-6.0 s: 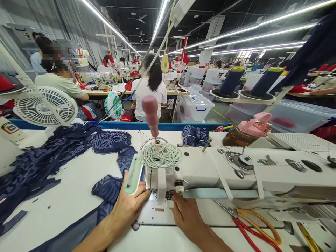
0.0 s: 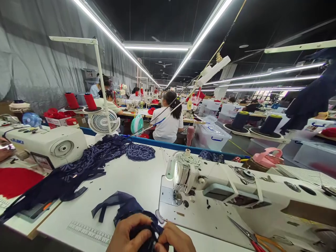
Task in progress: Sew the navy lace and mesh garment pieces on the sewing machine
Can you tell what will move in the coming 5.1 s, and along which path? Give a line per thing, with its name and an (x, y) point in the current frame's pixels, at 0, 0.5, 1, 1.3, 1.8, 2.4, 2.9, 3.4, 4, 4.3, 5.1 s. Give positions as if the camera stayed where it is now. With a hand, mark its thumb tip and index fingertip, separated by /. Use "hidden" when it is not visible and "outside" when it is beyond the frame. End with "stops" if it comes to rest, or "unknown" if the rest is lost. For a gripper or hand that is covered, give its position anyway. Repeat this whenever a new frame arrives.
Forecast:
navy lace and mesh garment: (131, 216) (132, 214) (134, 213) (134, 212) (136, 211) (139, 216) (138, 215) (123, 220) (136, 194) (138, 189) (141, 186)

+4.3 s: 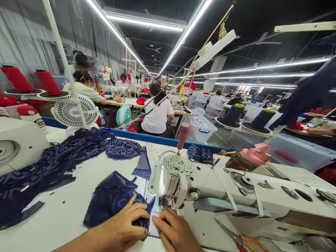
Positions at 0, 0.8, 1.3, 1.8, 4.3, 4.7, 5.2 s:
navy lace and mesh garment: (114, 200) (120, 194) (128, 188) stops
left hand: (135, 229)/(144, 239) (144, 215)/(155, 217) (156, 208)/(161, 214) (147, 215)/(162, 213) (147, 211)/(160, 212) (148, 213)/(161, 211) (157, 218)/(160, 209)
right hand: (163, 227)/(154, 222) (167, 220)/(162, 220) (174, 221)/(170, 224) (173, 219)/(170, 225) (170, 224)/(158, 212) (169, 227)/(161, 213) unknown

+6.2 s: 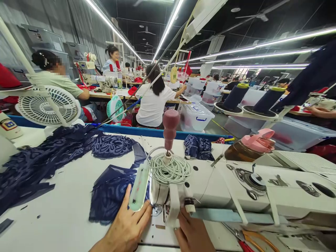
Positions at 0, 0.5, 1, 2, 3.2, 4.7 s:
navy lace and mesh garment: (113, 194) (113, 194) (113, 194) (112, 196) (85, 245) outside
left hand: (143, 217)/(153, 209) (142, 213)/(153, 205) (138, 213)/(153, 204) (139, 212)/(155, 206) (122, 237)/(121, 250) outside

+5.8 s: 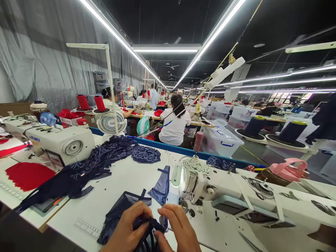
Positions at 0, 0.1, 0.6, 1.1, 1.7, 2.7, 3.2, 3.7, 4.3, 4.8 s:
navy lace and mesh garment: (132, 220) (129, 220) (132, 221) (128, 219) (118, 219) (147, 211) (145, 209) (144, 212) stops
left hand: (146, 222)/(150, 223) (142, 228)/(147, 226) (144, 215)/(142, 225) (142, 211)/(141, 219) (116, 201)/(117, 203) (182, 229)/(178, 221) (179, 230)/(175, 222) (177, 231)/(174, 225) (180, 236)/(177, 224) (175, 236)/(176, 223)
right hand: (159, 227)/(156, 219) (157, 225)/(154, 227) (163, 227)/(162, 232) (153, 226)/(153, 230) (122, 223)/(123, 225) (186, 226)/(181, 224) (184, 218)/(177, 210) (183, 217)/(174, 207) (192, 232)/(179, 214) (186, 228)/(177, 218)

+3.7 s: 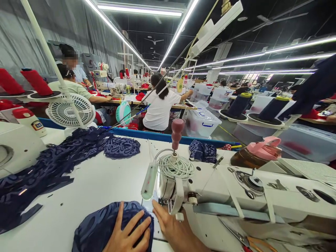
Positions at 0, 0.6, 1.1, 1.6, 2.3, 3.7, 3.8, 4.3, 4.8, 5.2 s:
navy lace and mesh garment: (111, 226) (116, 224) (113, 224) (110, 229) (120, 223) (123, 217) stops
left hand: (153, 240)/(150, 231) (158, 241)/(154, 226) (151, 245)/(153, 227) (146, 248)/(150, 228) (153, 229)/(160, 217) (152, 221)/(162, 208) (152, 223)/(162, 210) (154, 218)/(162, 207) (140, 227)/(149, 229) (155, 220)/(161, 222)
right hand: (163, 213)/(152, 205) (171, 230)/(157, 215) (166, 227)/(156, 219) (167, 211)/(153, 202) (175, 227)/(161, 215) (181, 213)/(174, 206) (181, 214)/(173, 207) (177, 221)/(169, 224) (161, 242)/(162, 235) (160, 245)/(162, 240)

